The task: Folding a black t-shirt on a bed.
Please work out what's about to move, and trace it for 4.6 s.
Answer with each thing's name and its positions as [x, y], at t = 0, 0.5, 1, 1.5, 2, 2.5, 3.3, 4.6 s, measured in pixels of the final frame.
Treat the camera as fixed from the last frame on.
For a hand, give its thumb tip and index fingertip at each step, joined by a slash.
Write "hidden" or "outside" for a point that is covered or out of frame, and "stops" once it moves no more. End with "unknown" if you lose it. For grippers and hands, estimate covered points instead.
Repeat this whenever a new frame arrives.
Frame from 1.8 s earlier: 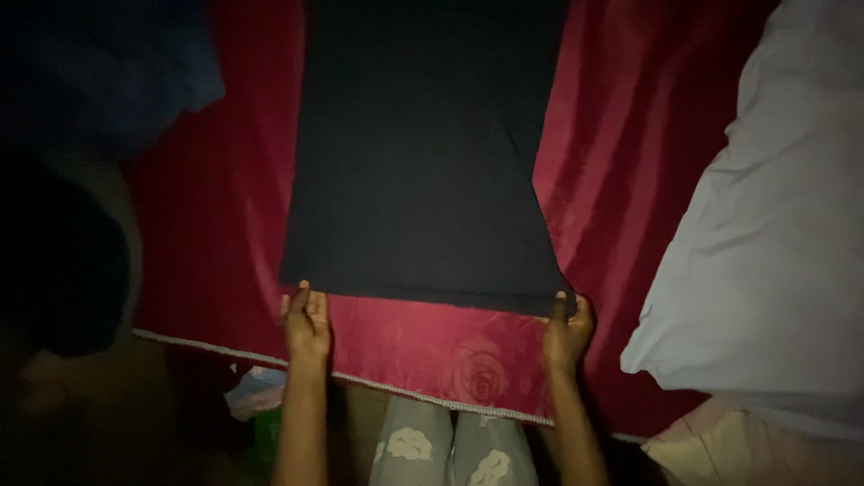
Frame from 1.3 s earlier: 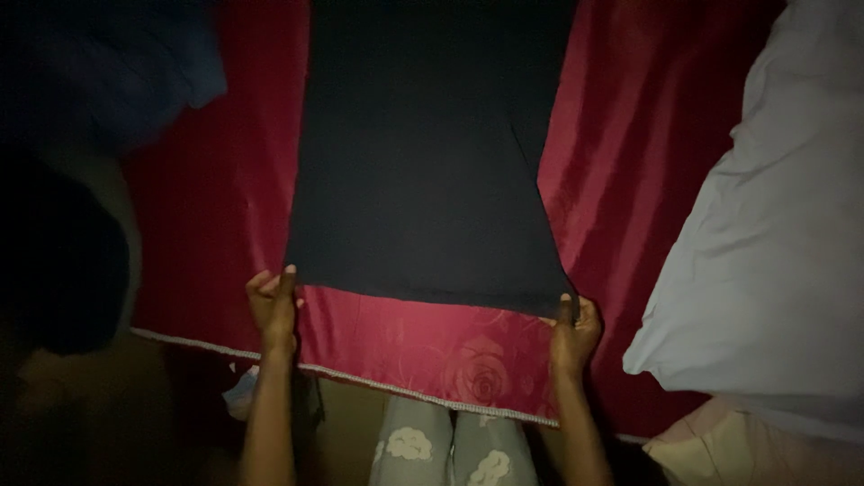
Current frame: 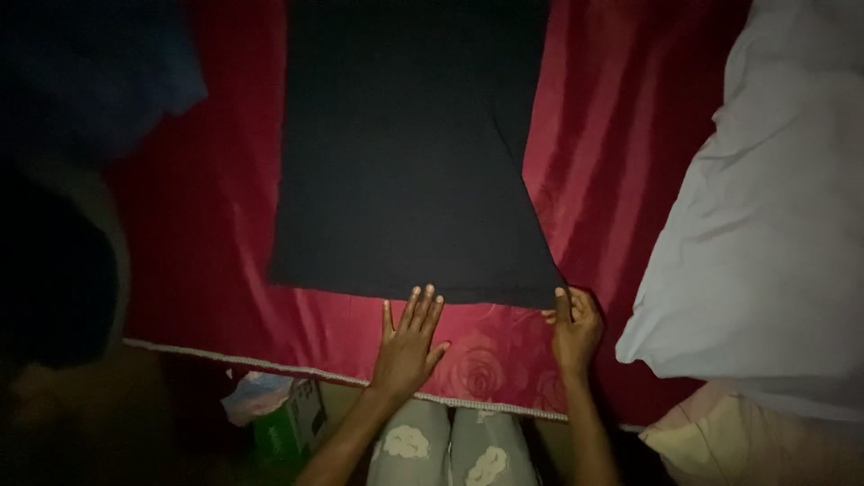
black t-shirt: [405, 119] [403, 118] [397, 112] [397, 107] [400, 96] [414, 100] [412, 97] [409, 78]
left hand: [448, 343]/[439, 294] [449, 345]/[447, 304] [488, 312]/[484, 293] [419, 272]/[438, 245] [480, 85]/[464, 81] [475, 24]/[465, 44] outside outside
right hand: [558, 289]/[558, 288] [559, 288]/[558, 292] [477, 306]/[483, 308] [453, 297]/[459, 288] [448, 295]/[449, 283] [436, 285]/[435, 274] [429, 285]/[427, 276] [579, 150]/[609, 126]

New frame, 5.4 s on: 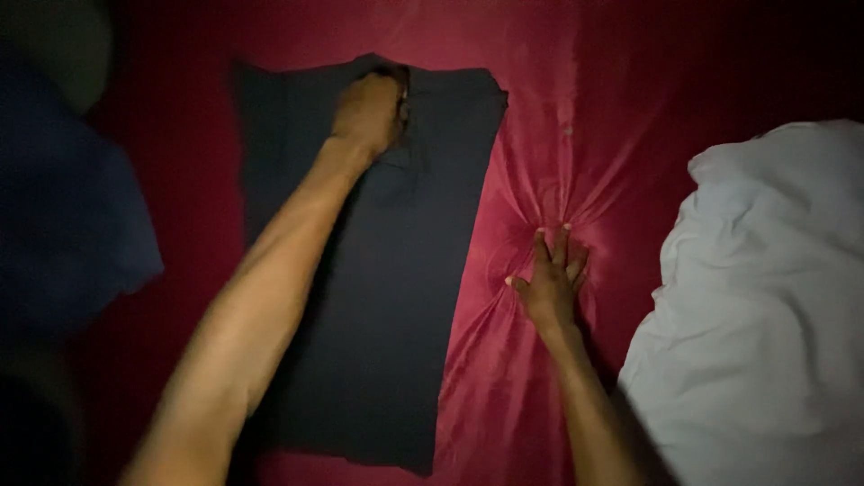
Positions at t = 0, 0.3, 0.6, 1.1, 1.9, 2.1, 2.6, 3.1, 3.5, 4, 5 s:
left hand: [400, 111]/[396, 94] [414, 133]/[383, 111] [382, 112]/[374, 108] [364, 134]/[349, 121] [361, 172]/[336, 144] [371, 191]/[346, 137] [335, 180]/[325, 169] [369, 202]/[353, 185] [378, 207]/[364, 208] [370, 191]/[336, 175] [383, 181]/[362, 152]

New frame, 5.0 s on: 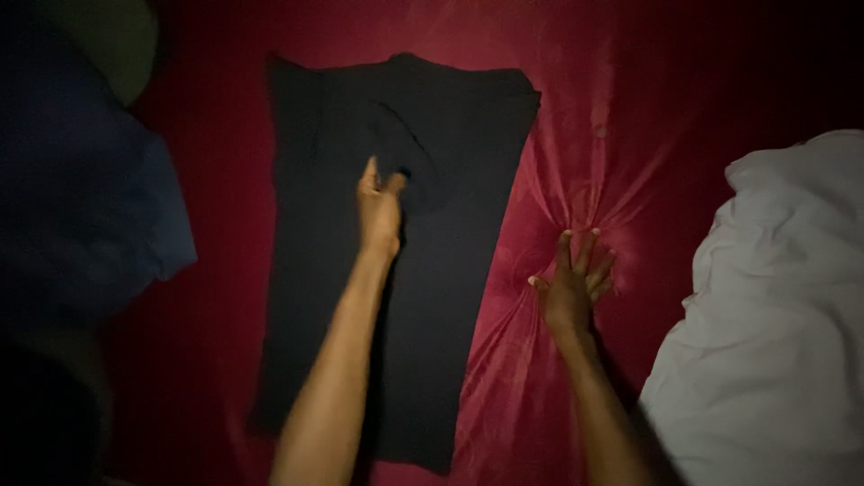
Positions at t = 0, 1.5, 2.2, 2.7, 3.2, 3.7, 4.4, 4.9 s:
left hand: [407, 179]/[387, 151] [442, 236]/[426, 233] [424, 234]/[413, 230] [429, 232]/[414, 213] [439, 232]/[419, 203] [424, 220]/[419, 217] [429, 234]/[434, 202] [421, 232]/[430, 219]
right hand: [533, 278]/[567, 229] [484, 115]/[489, 113] [466, 87]/[471, 89] [512, 132]/[516, 117] [480, 99]/[485, 92] [487, 73]/[486, 70] [486, 107]/[492, 93] [493, 104]/[493, 90]

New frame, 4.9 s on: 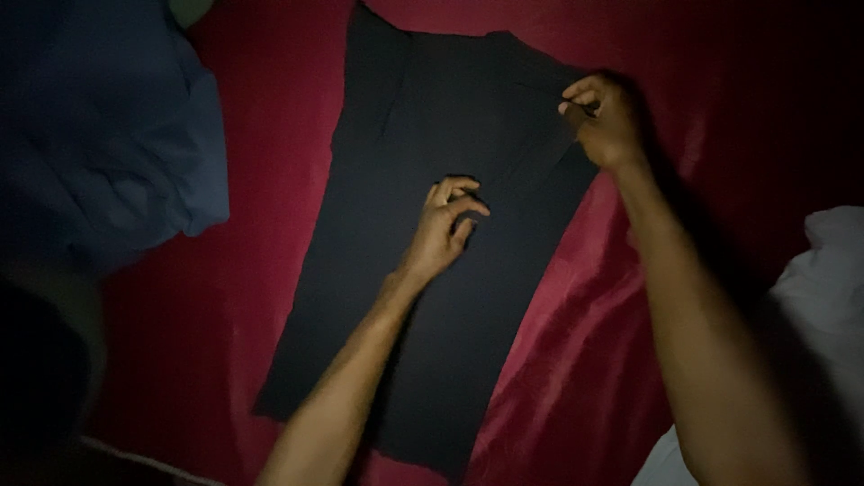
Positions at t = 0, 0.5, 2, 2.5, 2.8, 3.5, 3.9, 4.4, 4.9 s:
black t-shirt: [435, 238] [436, 235] [427, 227] [415, 263] [422, 272] [400, 320] [433, 306] [444, 260] [466, 246]
left hand: [475, 224]/[487, 212] [478, 135]/[479, 116] [464, 232]/[496, 203] [385, 300]/[384, 281] [296, 403]/[264, 398] outside [333, 315]/[331, 300] [359, 109]/[375, 112] [454, 128]/[436, 95]
right hand: [562, 108]/[564, 95] [505, 207]/[520, 192] [505, 163]/[517, 113] [490, 250]/[496, 209] [384, 475]/[382, 441] outside/[322, 485] outside/[341, 473] [393, 335]/[409, 295] [499, 110]/[492, 97]

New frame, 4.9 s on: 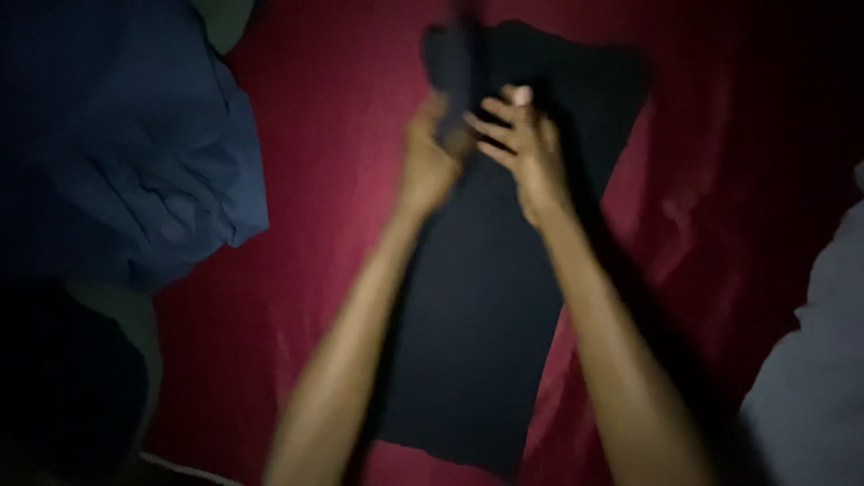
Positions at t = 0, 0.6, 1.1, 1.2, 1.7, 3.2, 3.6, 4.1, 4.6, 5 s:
black t-shirt: [493, 246] [504, 245] [508, 246] [509, 242] [487, 277] [490, 278] [507, 266] [489, 281] [482, 282] [481, 278]
left hand: [471, 129]/[450, 97] [479, 87]/[510, 48] [442, 216]/[420, 179] [418, 301]/[393, 265] [371, 423]/[347, 397] outside/[434, 483] [454, 404]/[463, 389] [518, 257]/[523, 235] [522, 263]/[529, 239] [525, 259]/[532, 240]
right hand: [516, 105]/[507, 94] [565, 111]/[549, 101] [587, 132]/[596, 117] [583, 165]/[609, 137] [479, 281]/[484, 268] [553, 229]/[575, 201] [560, 223]/[579, 198] [576, 182]/[588, 173] [590, 151]/[587, 145] [573, 154]/[578, 135]

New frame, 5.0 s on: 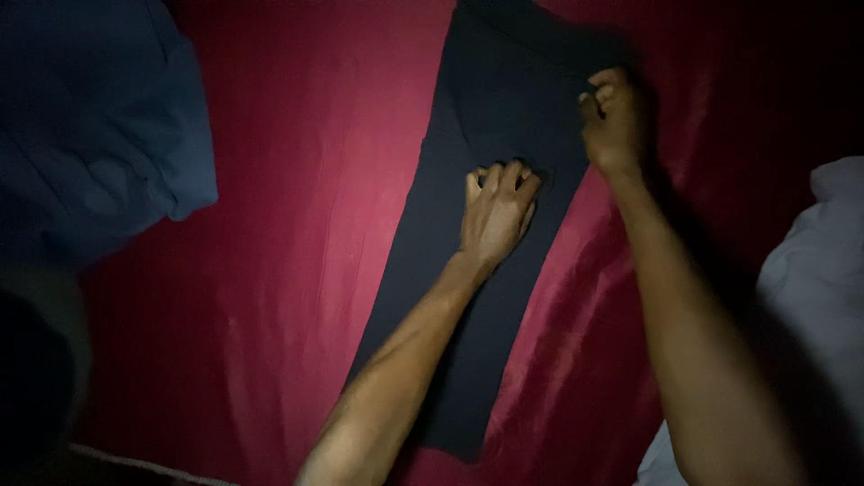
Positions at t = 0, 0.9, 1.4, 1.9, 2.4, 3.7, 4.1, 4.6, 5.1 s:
black t-shirt: [481, 223] [485, 224] [485, 220] [493, 222] [498, 222] [511, 228] [513, 226] [519, 218] [514, 218]
left hand: [531, 198]/[539, 177] [510, 209]/[515, 198] [490, 223]/[495, 210] [488, 227]/[488, 209] [471, 207]/[471, 196] [476, 181]/[476, 153] [491, 198]/[489, 156] [505, 265]/[513, 228] [512, 272]/[505, 219]
right hand: [580, 101]/[587, 81] [615, 124]/[614, 114] [603, 124]/[602, 101] [518, 83]/[502, 85] [524, 111]/[521, 77] [532, 104]/[541, 106] [549, 96]/[553, 95] [553, 77]/[558, 78] [555, 181]/[578, 117]

